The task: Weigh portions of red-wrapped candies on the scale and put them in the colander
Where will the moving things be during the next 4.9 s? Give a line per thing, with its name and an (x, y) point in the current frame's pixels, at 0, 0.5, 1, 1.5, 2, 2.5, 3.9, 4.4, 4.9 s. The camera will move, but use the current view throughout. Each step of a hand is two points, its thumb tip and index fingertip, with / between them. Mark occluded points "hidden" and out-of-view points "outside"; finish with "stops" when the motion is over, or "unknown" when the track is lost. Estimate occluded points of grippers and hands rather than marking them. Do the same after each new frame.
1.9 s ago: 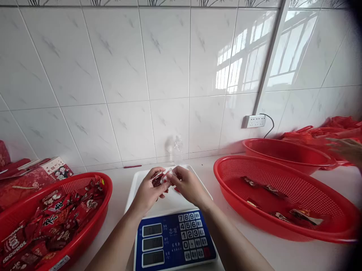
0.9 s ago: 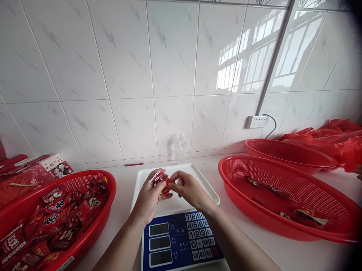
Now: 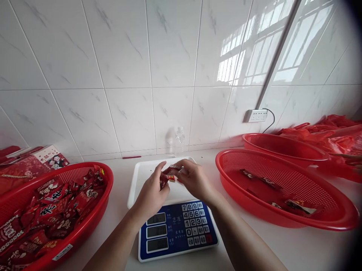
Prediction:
red candy packet with large white label: hidden hidden hidden hidden (155, 184) hidden (174, 191) stops
small dark red candy: hidden (183, 180) (181, 180) (179, 181) (177, 181) hidden hidden (179, 171) (178, 176)
left hand: (169, 184)/(168, 162) (165, 170)/(162, 164) (157, 165)/(162, 164) (156, 170)/(161, 163) (158, 167)/(159, 162) (164, 169)/(162, 165) (172, 187)/(173, 177) (173, 188)/(175, 183) (167, 186)/(169, 181)
right hand: (172, 170)/(171, 171) (182, 169)/(181, 162) (183, 177)/(169, 174) (182, 176)/(169, 173) (182, 178)/(173, 173) (162, 184)/(165, 188) (179, 180)/(166, 177) (182, 184)/(166, 188) (186, 178)/(174, 178)

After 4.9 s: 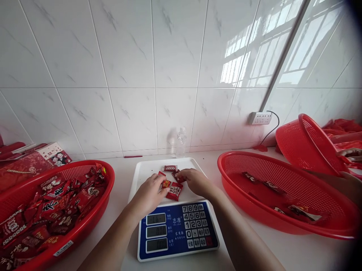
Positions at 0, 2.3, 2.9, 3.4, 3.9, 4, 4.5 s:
large red packet with black character: hidden hidden hidden (38, 213) (69, 188) (95, 180) (173, 167)
left hand: (168, 187)/(170, 181) (71, 225)/(71, 232) (58, 198)/(54, 193) (59, 201)/(57, 191) (81, 177)/(76, 174) (103, 170)/(99, 168) (162, 165)/(161, 168)
right hand: (188, 180)/(175, 179) (191, 168)/(181, 164) (190, 168)/(180, 165) (189, 169)/(180, 165) (184, 171)/(175, 168) (175, 178)/(167, 171) (180, 171)/(173, 169)

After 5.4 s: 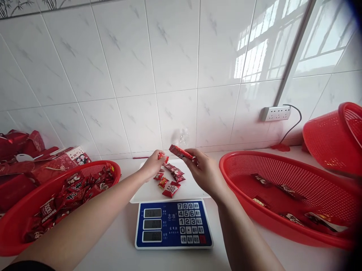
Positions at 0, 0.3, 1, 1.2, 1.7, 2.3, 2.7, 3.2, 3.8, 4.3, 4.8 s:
large red packet with black character: (182, 154) (182, 154) (183, 154) (184, 152) (146, 177) (106, 172) (107, 173) (113, 175) (111, 175) (112, 175) (118, 174)
left hand: (169, 156)/(166, 157) (169, 167)/(169, 169) (184, 177)/(182, 175) (168, 158)/(170, 159) (144, 171)/(151, 163) (101, 160)/(108, 157) (102, 161)/(108, 160) (108, 162)/(112, 161) (109, 162)/(112, 161) (111, 161)/(113, 161) (117, 160)/(118, 159)
right hand: (185, 157)/(182, 155) (185, 158)/(182, 156) (186, 157)/(182, 156) (187, 156)/(184, 154) (157, 180)/(157, 182) (170, 193)/(168, 188) (176, 243)/(166, 238) unknown

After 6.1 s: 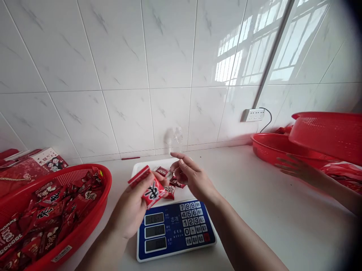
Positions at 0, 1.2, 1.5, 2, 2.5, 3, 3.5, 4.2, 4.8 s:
small dark red candy: hidden (178, 183) (205, 157) (203, 164) (201, 173) stops
small dark red candy: (174, 169) (174, 169) (174, 169) (174, 169) (174, 169) (178, 175) hidden hidden (211, 173)
large red packet with black character: (149, 188) (120, 177) (121, 177) (121, 179) (123, 179) (125, 180) (124, 180) (126, 179) (110, 179)
small white-wrapped candy: (170, 175) (132, 181) (133, 181) (133, 183) (135, 184) (137, 186) (137, 186) (138, 184) (126, 184)
left hand: (153, 172)/(161, 178) (131, 166)/(129, 163) (132, 167)/(131, 165) (134, 167)/(132, 166) (137, 168)/(136, 165) (139, 169)/(138, 169) (139, 169)/(138, 168) (140, 169)/(138, 167) (127, 167)/(127, 165)
right hand: (179, 160)/(169, 154) (178, 189)/(173, 183) (208, 165)/(201, 157) (210, 164)/(206, 157) (188, 169)/(186, 159) (180, 176)/(174, 175) (189, 170)/(184, 160) (190, 172)/(183, 170) (160, 188)/(153, 178)

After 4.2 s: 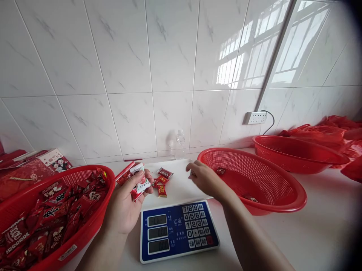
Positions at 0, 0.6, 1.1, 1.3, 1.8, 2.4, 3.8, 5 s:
large red packet with black character: (131, 180) (116, 180) (100, 183) (94, 184) (100, 182) (93, 181) (139, 178) (156, 174)
small white-wrapped candy: (143, 185) (132, 184) (117, 189) (114, 190) (119, 188) (112, 188) (152, 188) hidden
left hand: (145, 170)/(143, 169) (133, 168)/(133, 166) (118, 170)/(119, 166) (113, 170)/(115, 166) (117, 170)/(119, 166) (112, 168)/(114, 165) (157, 175)/(152, 167) (160, 175)/(158, 169)
right hand: (193, 174)/(186, 172) (163, 189)/(156, 179) (155, 196)/(149, 194) (173, 179)/(166, 179) (190, 175)/(187, 166) (159, 181)/(155, 178) (228, 185)/(216, 174) (177, 170)/(174, 167)

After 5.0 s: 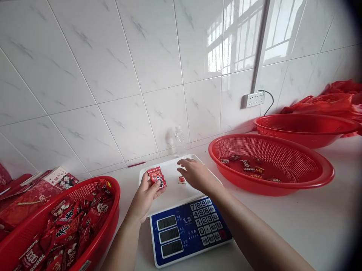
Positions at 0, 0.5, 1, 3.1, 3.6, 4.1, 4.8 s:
large red packet with black character: (157, 178) (166, 178) (166, 187) (168, 183) (168, 183) (168, 183) hidden
handful of red-wrapped candies: hidden hidden hidden hidden (58, 235) (101, 211) (158, 179)
left hand: (161, 178)/(159, 172) (160, 178)/(156, 169) (158, 178)/(153, 167) outside/(86, 250) (76, 235)/(71, 237) unknown
right hand: (178, 169)/(176, 167) (171, 176)/(162, 165) (168, 193)/(160, 194) (181, 178)/(178, 172) (181, 179)/(177, 173) (169, 183)/(165, 177) (167, 172)/(165, 173)

